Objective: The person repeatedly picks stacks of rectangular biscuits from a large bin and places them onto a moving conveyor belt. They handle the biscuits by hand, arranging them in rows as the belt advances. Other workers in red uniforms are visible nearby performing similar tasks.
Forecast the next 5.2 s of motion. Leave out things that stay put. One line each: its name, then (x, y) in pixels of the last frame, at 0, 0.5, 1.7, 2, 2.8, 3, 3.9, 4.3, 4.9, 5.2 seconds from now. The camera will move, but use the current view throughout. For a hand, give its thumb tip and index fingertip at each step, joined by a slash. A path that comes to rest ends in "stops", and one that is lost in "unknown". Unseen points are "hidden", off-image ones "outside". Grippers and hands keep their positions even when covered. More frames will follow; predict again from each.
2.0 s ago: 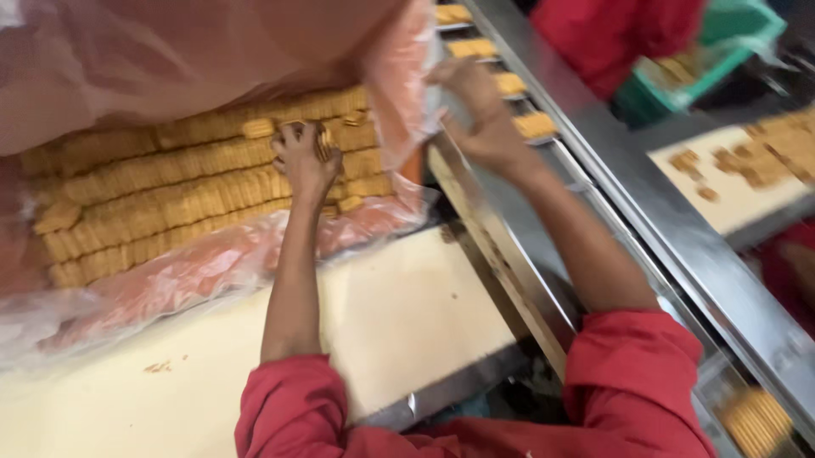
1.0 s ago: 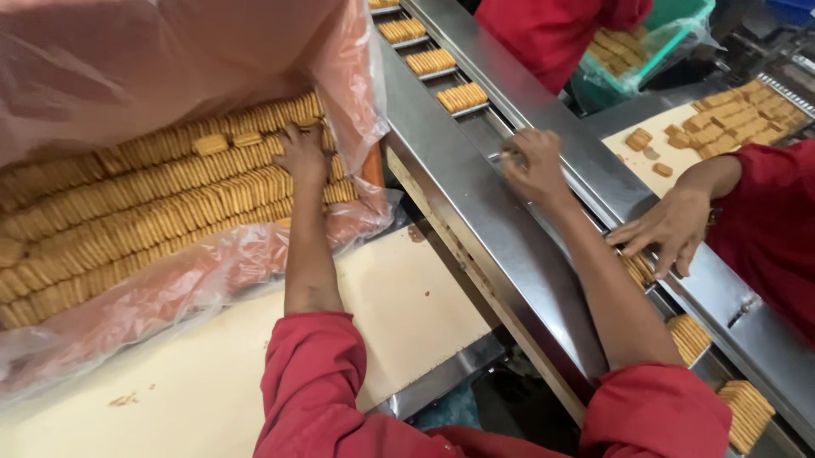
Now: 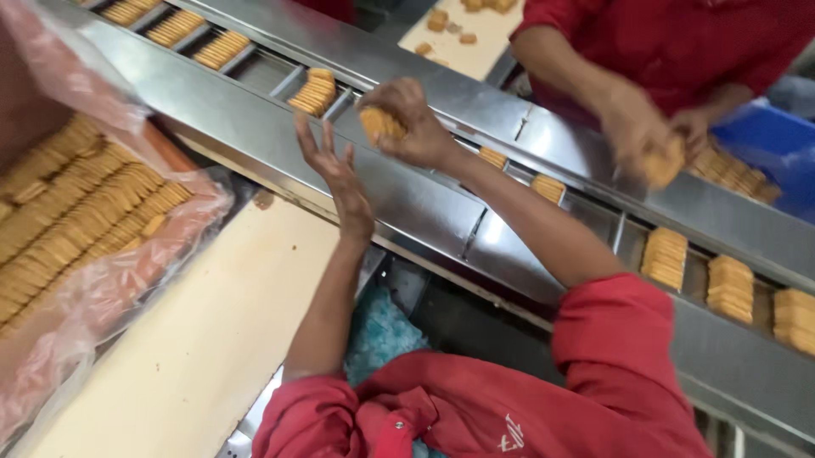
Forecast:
stack of rectangular biscuits: (379, 122) (344, 105) (351, 110) (351, 110) (351, 110) (351, 110) (351, 110) (351, 110) (351, 110) hidden
stack of rectangular biscuits: hidden hidden hidden hidden hidden hidden (103, 255) (97, 260) (110, 250) (71, 283)
left hand: (343, 174)/(298, 126) (109, 239)/(90, 228) (27, 147)/(18, 129) (80, 130)/(58, 129) (100, 142)/(88, 130) (123, 144)/(98, 130) (181, 413)/(161, 392) (170, 415)/(147, 397) (166, 430)/(139, 412) (171, 443)/(146, 427)
right hand: (374, 149)/(361, 114) (332, 122)/(328, 106) (275, 247)/(260, 242) (274, 247)/(259, 242) (276, 247)/(265, 242) (280, 244)/(268, 240) (166, 236)/(160, 232) (120, 260)/(108, 248) (113, 250)/(117, 238) (93, 288)/(71, 268)

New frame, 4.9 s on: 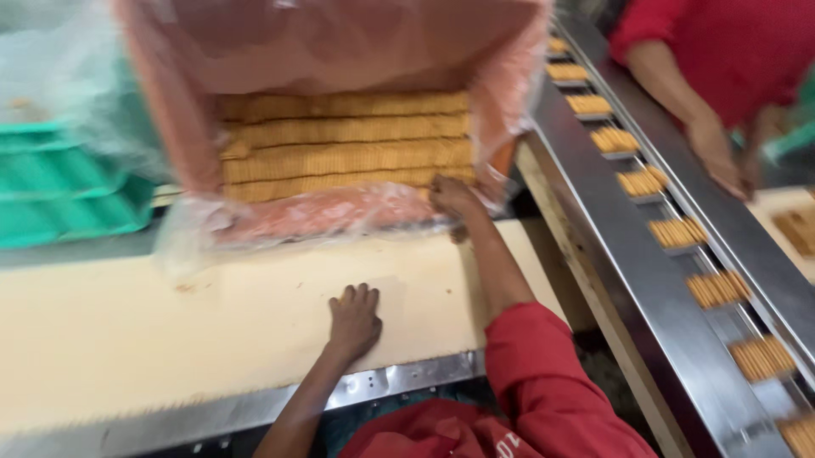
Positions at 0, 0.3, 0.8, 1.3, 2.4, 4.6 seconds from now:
stack of rectangular biscuits: (433, 195) (430, 201) (392, 318) (366, 323) (380, 304) (381, 312)
left hand: (374, 321)/(373, 296) (368, 332)/(368, 309) (391, 339)/(384, 296) (371, 327)/(367, 296) (241, 153)/(233, 137) (302, 234)/(291, 206)
right hand: (430, 195)/(433, 190) (424, 210)/(428, 191) (398, 325)/(396, 299) (372, 328)/(369, 302) (385, 316)/(381, 294) (376, 319)/(375, 302)

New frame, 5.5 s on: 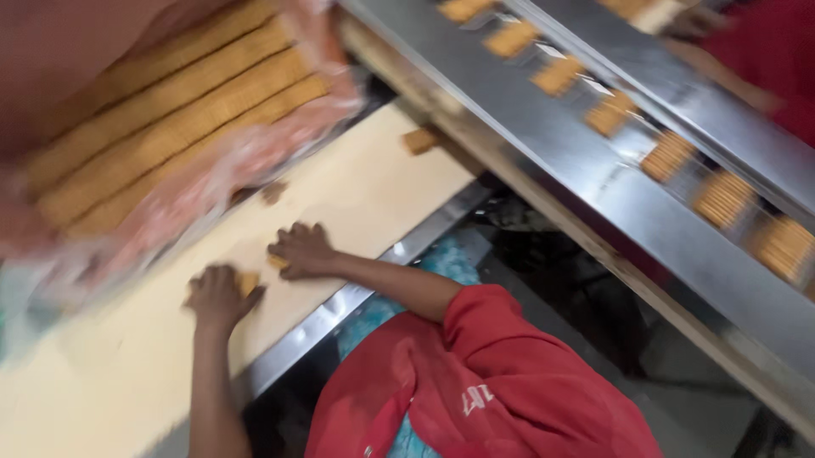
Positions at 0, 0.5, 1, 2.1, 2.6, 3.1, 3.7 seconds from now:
stack of rectangular biscuits: (276, 261) (497, 119) (523, 249) (540, 237) (528, 231) (560, 161) (620, 97)
stack of rectangular biscuits: (246, 282) (270, 255) (375, 223) (386, 211) (390, 209) (381, 214) (394, 183)
left hand: (266, 294)/(231, 276) (277, 253)/(251, 252) (379, 227)/(362, 223) (392, 216)/(369, 213) (389, 207)/(381, 202) (387, 220)/(374, 203) (403, 185)/(389, 171)
right hand: (283, 281)/(270, 256) (493, 147)/(485, 112) (535, 287)/(516, 271) (558, 269)/(533, 256) (542, 267)/(514, 252) (552, 197)/(537, 170) (603, 110)/(599, 98)

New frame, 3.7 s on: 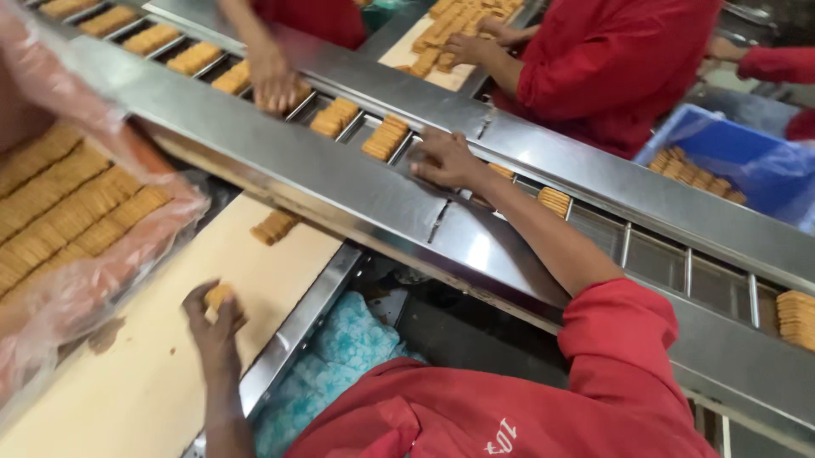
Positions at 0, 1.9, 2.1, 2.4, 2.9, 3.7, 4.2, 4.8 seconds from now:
stack of rectangular biscuits: (219, 299) (293, 276) (295, 252) (335, 199) (479, 201) hidden hidden hidden
stack of rectangular biscuits: hidden hidden outside (211, 323) (233, 325) (289, 239) (251, 257) (253, 268)
right hand: (414, 174)/(411, 162) (303, 296)/(277, 277) (305, 270)/(279, 252) (332, 216)/(320, 191) (474, 219)/(467, 194) (297, 257)/(277, 214) (256, 267)/(232, 250) (259, 277)/(232, 259)

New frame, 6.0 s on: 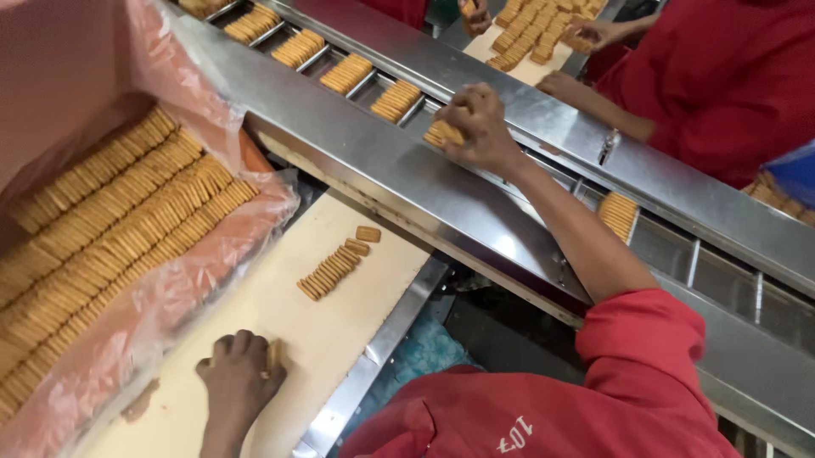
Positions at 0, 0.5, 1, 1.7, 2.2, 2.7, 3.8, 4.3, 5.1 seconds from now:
stack of rectangular biscuits: (271, 356) (277, 344) (261, 346) (281, 253) (555, 182) (502, 287) (493, 146) hidden hidden
stack of rectangular biscuits: (327, 274) (327, 274) (327, 274) (327, 274) (327, 274) (305, 293) (307, 299) (364, 314) (503, 148)
left hand: (275, 363)/(258, 347) (287, 347)/(264, 327) (262, 356)/(241, 324) (237, 374)/(229, 361) (249, 363)/(213, 355) (337, 284)/(304, 273) (318, 298)/(299, 290) (344, 308)/(293, 253) (349, 280)/(311, 270)
right hand: (444, 148)/(437, 123) (371, 172)/(363, 168) (282, 338)/(270, 316) (282, 270)/(262, 238) (535, 194)/(534, 167) (493, 327)/(475, 323) (477, 143)/(474, 134) (366, 313)/(331, 278) (490, 157)/(489, 145)

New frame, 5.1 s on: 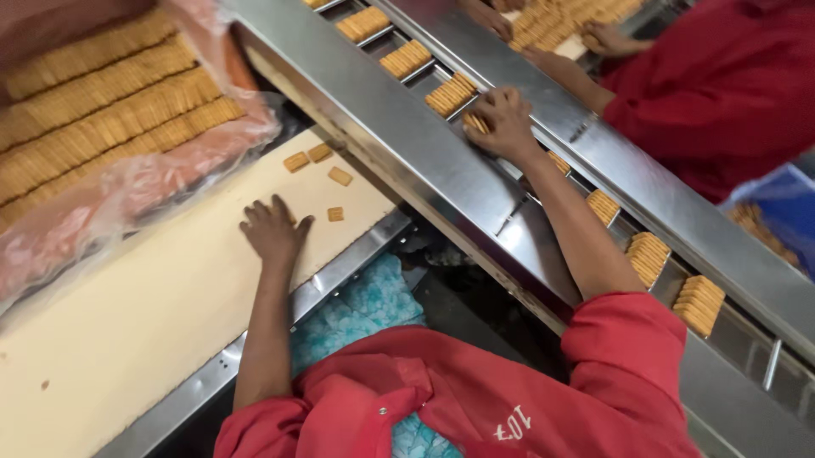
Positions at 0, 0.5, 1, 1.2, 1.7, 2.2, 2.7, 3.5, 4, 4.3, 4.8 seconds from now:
few loose biscuits: (297, 162) (297, 162) (297, 162) (285, 169) (268, 187) hidden hidden hidden hidden hidden hidden
stack of rectangular biscuits: hidden hidden outside outside (168, 163) (247, 228) (265, 206) (350, 217) (343, 215) (337, 204) (466, 121)
stack of rectangular biscuits: hidden hidden hidden hidden hidden hidden hidden (57, 31) (65, 7) (134, 90) (249, 229)
left hand: (309, 219)/(274, 200) (288, 226)/(282, 214) (0, 103)/outside outside (175, 174)/(145, 158) (259, 238)/(232, 218) (259, 202)/(246, 175) (191, 94)/(185, 81) (93, 25)/outside unknown
right hand: (466, 130)/(468, 120) (322, 134)/(311, 128) (317, 149)/(312, 142) (289, 166)/(277, 149) (265, 190)/(252, 179) (264, 230)/(245, 203) (265, 204)/(249, 173) (353, 243)/(338, 229) (352, 245)/(332, 220) (345, 241)/(326, 216) (440, 150)/(438, 126)

